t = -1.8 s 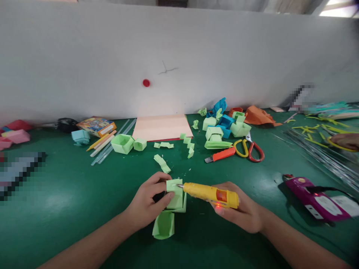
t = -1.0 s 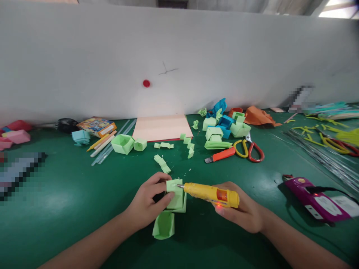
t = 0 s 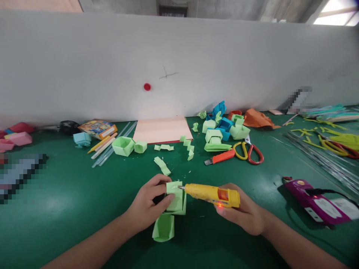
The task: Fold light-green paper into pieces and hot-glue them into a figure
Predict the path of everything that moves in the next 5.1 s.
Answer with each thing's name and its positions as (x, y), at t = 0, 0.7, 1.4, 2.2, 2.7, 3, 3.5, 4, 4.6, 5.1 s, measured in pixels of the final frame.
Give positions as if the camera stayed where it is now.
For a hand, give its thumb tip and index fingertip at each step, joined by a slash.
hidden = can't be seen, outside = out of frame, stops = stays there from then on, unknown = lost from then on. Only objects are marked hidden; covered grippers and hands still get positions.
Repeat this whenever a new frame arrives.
yellow hot glue gun: (217, 195) (222, 196) (219, 189) (216, 180) (216, 194) (228, 200) (248, 193) (255, 183) (266, 188) (266, 188)
right hand: (219, 210)/(218, 214) (222, 212)/(207, 206) (216, 199)/(211, 201) (220, 192)/(221, 185) (227, 206)/(216, 191) (241, 204)/(224, 192) (261, 203)/(247, 187) (263, 188)/(255, 170) (212, 174)/(208, 161) (214, 171)/(211, 161)

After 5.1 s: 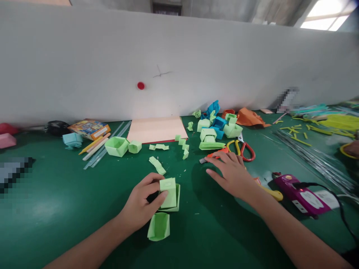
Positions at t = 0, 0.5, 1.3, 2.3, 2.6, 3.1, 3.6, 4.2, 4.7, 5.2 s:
light-green paper box with folded strip: (169, 197) (170, 197) (170, 197) (170, 196) (170, 196) (170, 197) (170, 196) (173, 199) (168, 230) (169, 230)
small light-green paper cup: (159, 227) (159, 227) (159, 227) (161, 240) (200, 200) (203, 185) (211, 182) (203, 175) (187, 188) (185, 190)
left hand: (164, 189)/(168, 195) (164, 190)/(167, 196) (164, 190)/(167, 196) (165, 190)/(168, 194) (165, 191)/(169, 195) (165, 190)/(169, 194) (165, 190)/(169, 194) (168, 193)/(168, 200) (173, 196)/(171, 209) (173, 198)/(173, 211)
right hand: (209, 169)/(205, 160) (206, 172)/(202, 162) (204, 176)/(201, 174) (170, 259)/(170, 256) (202, 180)/(202, 192) (207, 171)/(199, 167) (221, 187)/(200, 176) (212, 176)/(195, 162) (188, 200)/(185, 167) (185, 201)/(184, 180)

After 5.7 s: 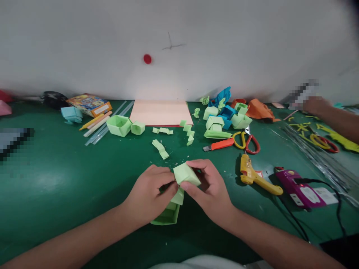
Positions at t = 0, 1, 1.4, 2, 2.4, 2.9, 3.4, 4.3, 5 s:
light-green paper box with folded strip: (169, 211) (163, 205) (163, 204) (169, 218) (175, 226) (173, 221) (160, 221) (162, 222) (169, 218)
small light-green paper cup: (186, 176) (179, 168) (180, 168) (177, 173) (175, 174) (175, 175) (171, 183) (177, 169) (174, 174)
left hand: (175, 180)/(171, 195) (160, 168)/(159, 170) (159, 173)/(163, 166) (166, 184)/(172, 190) (169, 182)/(166, 192) (164, 178)/(165, 189) (171, 180)/(167, 169) (168, 185)/(170, 189) (167, 176)/(164, 185)
right hand: (182, 183)/(188, 166) (184, 165)/(180, 165) (185, 165)/(181, 166) (184, 169)/(180, 172) (180, 174)/(180, 176) (182, 175)/(184, 176) (182, 185)/(183, 180) (185, 170)/(185, 166) (182, 176)/(181, 172)

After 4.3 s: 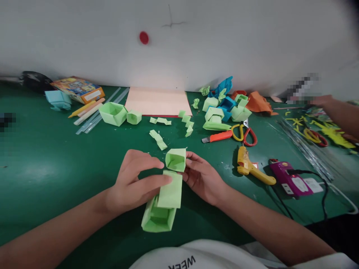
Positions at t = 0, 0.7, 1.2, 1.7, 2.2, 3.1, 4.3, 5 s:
light-green paper box with folded strip: (160, 211) (168, 208) (168, 206) (165, 206) (160, 207) (150, 201) hidden (147, 195)
small light-green paper cup: (176, 160) (172, 164) (172, 166) (172, 169) (172, 171) (168, 177) hidden (154, 161)
left hand: (166, 176)/(169, 179) (166, 166)/(163, 175) (165, 164)/(165, 174) (167, 165)/(163, 175) (167, 166)/(160, 175) (169, 175)/(174, 169) unknown
right hand: (184, 160)/(184, 157) (181, 167)/(179, 163) (180, 169)/(179, 165) (179, 173)/(180, 167) (180, 180)/(180, 171) (179, 178)/(177, 177) (215, 143)/(212, 142) (148, 224)/(157, 176)

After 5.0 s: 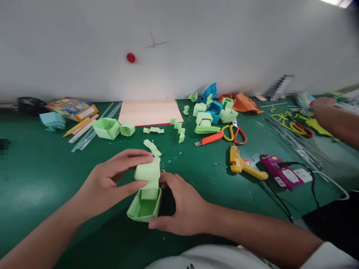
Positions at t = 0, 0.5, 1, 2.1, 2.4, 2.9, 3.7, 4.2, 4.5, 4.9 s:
light-green paper box with folded strip: (144, 204) (167, 179) (164, 183) (165, 184) (165, 183) (163, 179) stops
small light-green paper cup: (148, 171) (160, 172) (161, 173) (162, 176) stops
orange utility knife: (210, 139) (210, 139) (210, 139) (210, 139) (210, 139) (208, 134) (193, 153) stops
left hand: (144, 179)/(152, 159) (150, 176)/(163, 173) (154, 179)/(164, 173) (153, 186)/(164, 181) (148, 184)/(162, 180) (145, 180)/(162, 179) (163, 155)/(160, 145) (172, 149)/(169, 148) (172, 147)/(169, 146) (174, 149)/(172, 143)
right hand: (148, 234)/(153, 185) (167, 188)/(165, 158) (162, 190)/(164, 160) (180, 185)/(174, 147) (206, 146)/(201, 139) (208, 139)/(202, 136) (189, 163)/(185, 149) (187, 161)/(184, 150) stops

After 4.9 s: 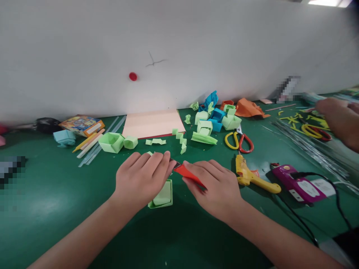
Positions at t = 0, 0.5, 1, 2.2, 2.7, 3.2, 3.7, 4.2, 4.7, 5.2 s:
left hand: (173, 164)/(171, 158) (161, 159)/(163, 156) (165, 161)/(167, 165) (168, 162)/(168, 163) (164, 163)/(166, 168) (165, 164)/(166, 167) (163, 162)/(160, 168) (163, 162)/(157, 169) (147, 152)/(145, 157) (159, 160)/(164, 156)
right hand: (189, 174)/(184, 165) (185, 176)/(180, 167) (182, 180)/(178, 170) (187, 175)/(185, 164) stops

